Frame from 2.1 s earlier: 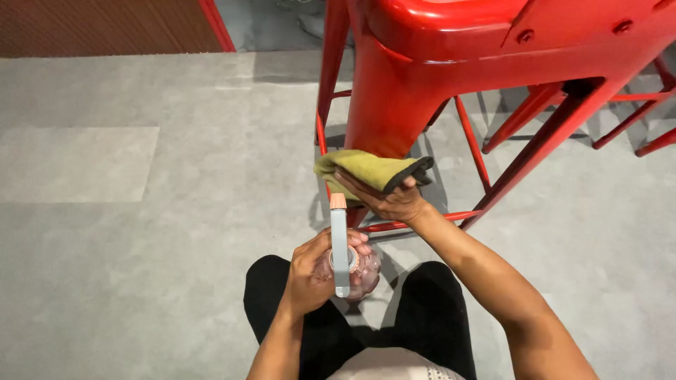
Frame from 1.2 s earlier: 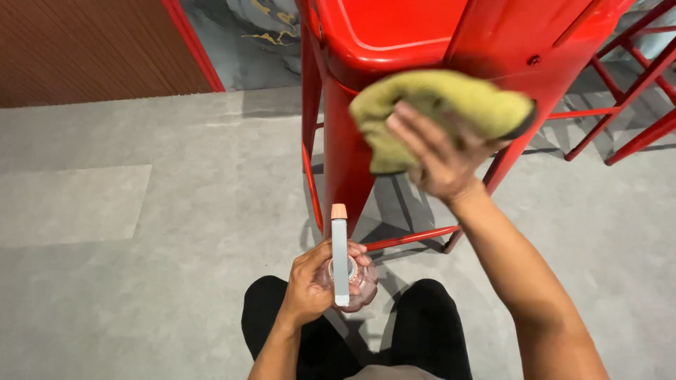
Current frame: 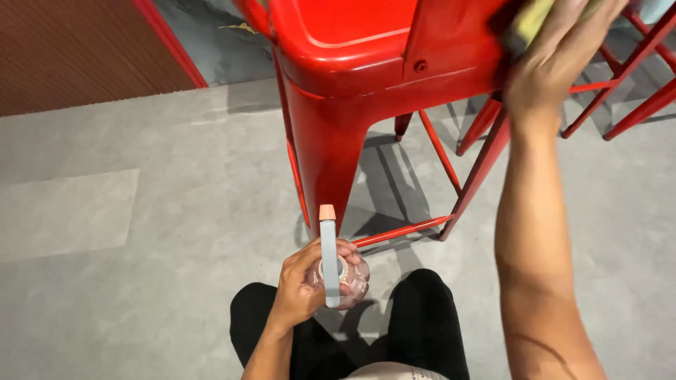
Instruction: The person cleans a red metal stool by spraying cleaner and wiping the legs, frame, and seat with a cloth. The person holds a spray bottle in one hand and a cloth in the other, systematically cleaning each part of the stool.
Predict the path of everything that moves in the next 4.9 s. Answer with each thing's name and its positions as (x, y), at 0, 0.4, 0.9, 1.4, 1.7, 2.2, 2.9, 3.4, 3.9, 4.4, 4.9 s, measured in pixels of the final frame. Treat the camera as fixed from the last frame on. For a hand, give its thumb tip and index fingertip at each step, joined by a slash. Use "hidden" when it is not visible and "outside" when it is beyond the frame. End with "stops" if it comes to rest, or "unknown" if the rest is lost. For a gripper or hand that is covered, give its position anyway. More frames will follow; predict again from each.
pink spray bottle with grey trigger: (337, 273) (340, 276) (365, 281) (380, 280) (381, 277) (376, 267) (349, 258) (351, 258) stops
yellow-green cloth with dark edging: (535, 100) (565, 113) (463, 184) (509, 108) (468, 179) (520, 91) (521, 79) (528, 80) (525, 83) (519, 87) (516, 87)
left hand: (355, 289)/(348, 253) (354, 285)/(352, 256) (376, 295)/(375, 264) (389, 287)/(392, 261) (385, 282)/(393, 256) (391, 280)/(388, 246) (366, 274)/(359, 240) (368, 275)/(362, 241) stops

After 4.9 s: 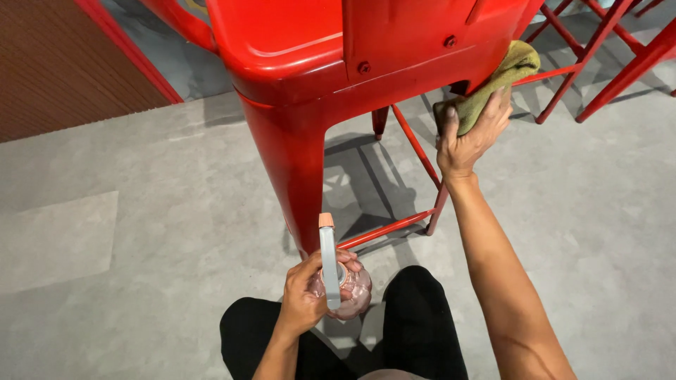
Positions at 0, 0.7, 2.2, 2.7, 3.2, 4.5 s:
pink spray bottle with grey trigger: (339, 279) (341, 283) (333, 290) (378, 253) (411, 239) (372, 258)
yellow-green cloth with dark edging: (491, 87) (466, 69) (357, 215) (430, 221) (399, 198) (519, 40)
left hand: (356, 296)/(349, 260) (355, 294)/(349, 259) (347, 294)/(336, 272) (402, 258)/(387, 237) (432, 249)/(412, 228) (387, 260)/(387, 241)
right hand: (451, 107)/(502, 82) (414, 111)/(422, 86) (364, 243)/(353, 227) (492, 219)/(439, 198) (434, 223)/(417, 204) (510, 52)/(514, 41)

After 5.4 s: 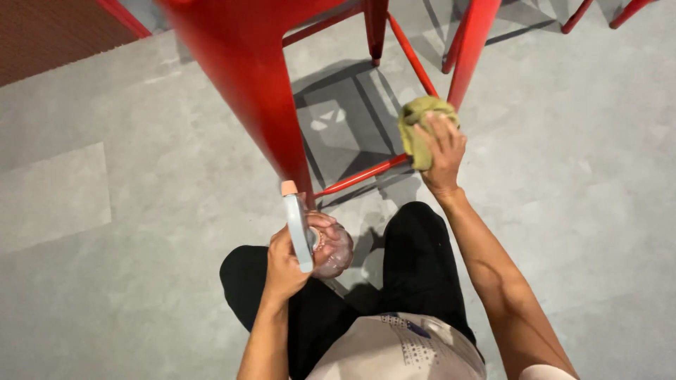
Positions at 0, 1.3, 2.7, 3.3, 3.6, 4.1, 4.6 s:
pink spray bottle with grey trigger: (317, 241) (288, 238) (299, 272) (278, 242) (244, 214) (233, 214) (290, 239)
yellow-green cloth with dark edging: (425, 127) (499, 4) (449, 103) (554, 87) (566, 96) (576, 95) (547, 78)
red metal stool with backrest: (317, 16) (317, 16) (404, 42) outside outside outside outside
left hand: (336, 243)/(327, 220) (306, 237)/(298, 217) (324, 282)/(316, 254) (299, 250)/(295, 220) (259, 221)/(262, 193) (248, 228)/(248, 197) (298, 242)/(300, 206)
right hand: (427, 133)/(427, 111) (449, 48)/outside (422, 106)/(428, 88) (609, 76)/(586, 74) (625, 77)/(600, 87) (631, 76)/(607, 86) (606, 63)/(582, 68)

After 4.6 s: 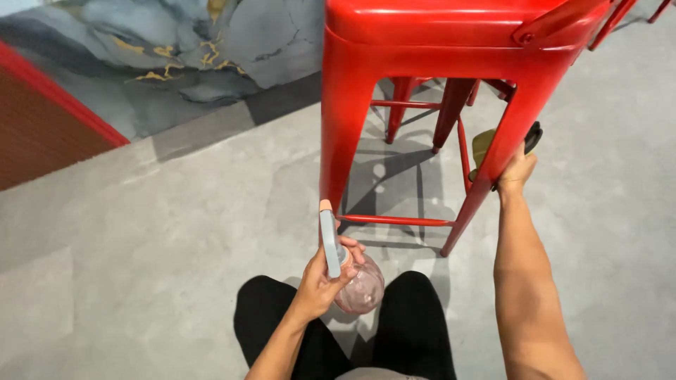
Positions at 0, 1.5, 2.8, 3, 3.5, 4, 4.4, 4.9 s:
pink spray bottle with grey trigger: (350, 270) (323, 246) (308, 238) (311, 244) (328, 267) (349, 277) (361, 280) (366, 288)
yellow-green cloth with dark edging: (488, 148) (354, 57) (391, 55) (355, 71) (349, 107) (547, 101) (509, 142) (551, 141)
red metal stool with backrest: (444, 65) (429, 75) stops
left hand: (358, 271)/(354, 242) (332, 254)/(329, 225) (321, 241)/(317, 220) (325, 246)/(321, 225) (343, 268)/(341, 247) (366, 282)/(367, 258) (377, 288)/(377, 264) (384, 298)/(383, 274)
right hand: (522, 136)/(508, 140) (365, 80)/(322, 44) (373, 85)/(341, 58) (354, 117)/(327, 94) (352, 146)/(332, 136) (507, 115)/(534, 94) (486, 158)/(490, 149) (515, 152)/(552, 135)

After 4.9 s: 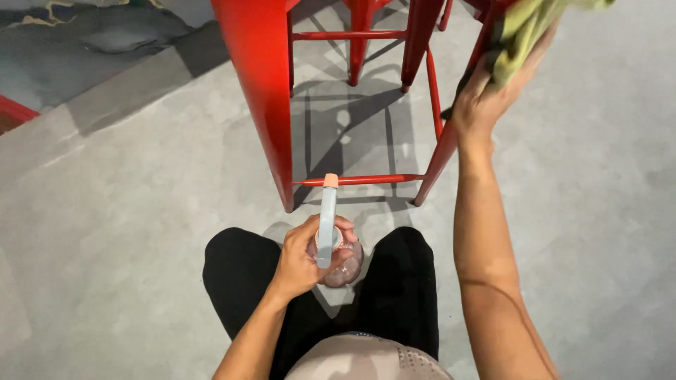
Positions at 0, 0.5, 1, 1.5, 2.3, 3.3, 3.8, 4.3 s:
pink spray bottle with grey trigger: (334, 244) (333, 247) (300, 241) (305, 229) (295, 212) (288, 204) (293, 212) (320, 228)
yellow-green cloth with dark edging: (525, 34) (467, 124) (398, 166) (382, 165) (292, 111) outside outside outside
left hand: (355, 250)/(350, 225) (349, 251)/(344, 227) (322, 246)/(303, 211) (323, 231)/(314, 209) (313, 212)/(300, 186) (303, 202)/(293, 180) (313, 213)/(303, 192) (345, 235)/(335, 204)
right hand: (484, 55)/(525, 26) (435, 133)/(473, 114) (394, 170)/(378, 155) (386, 170)/(369, 155) (306, 132)/(279, 117) outside unknown

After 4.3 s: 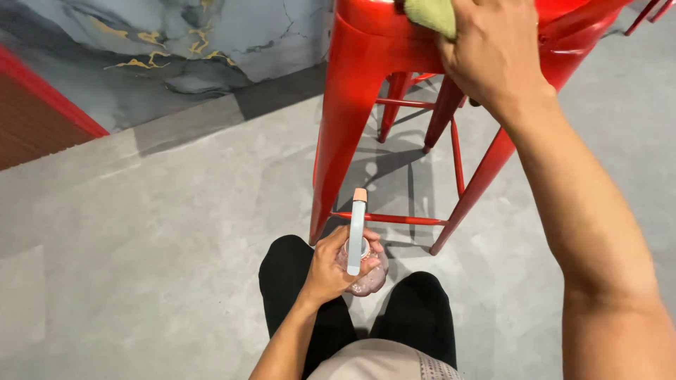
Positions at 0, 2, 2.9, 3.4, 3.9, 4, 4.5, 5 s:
pink spray bottle with grey trigger: (360, 253) (363, 243) (358, 242) (333, 241) (328, 238) (333, 240) (342, 243) (361, 258)
yellow-green cloth with dark edging: (431, 15) hidden hidden (362, 93) (417, 28) (451, 30) (397, 51) (581, 80)
left hand: (381, 262)/(375, 235) (381, 251)/(378, 227) (377, 246)/(370, 226) (349, 241)/(343, 223) (345, 242)/(338, 222) (348, 244)/(342, 223) (361, 248)/(354, 225) (378, 263)/(375, 240)

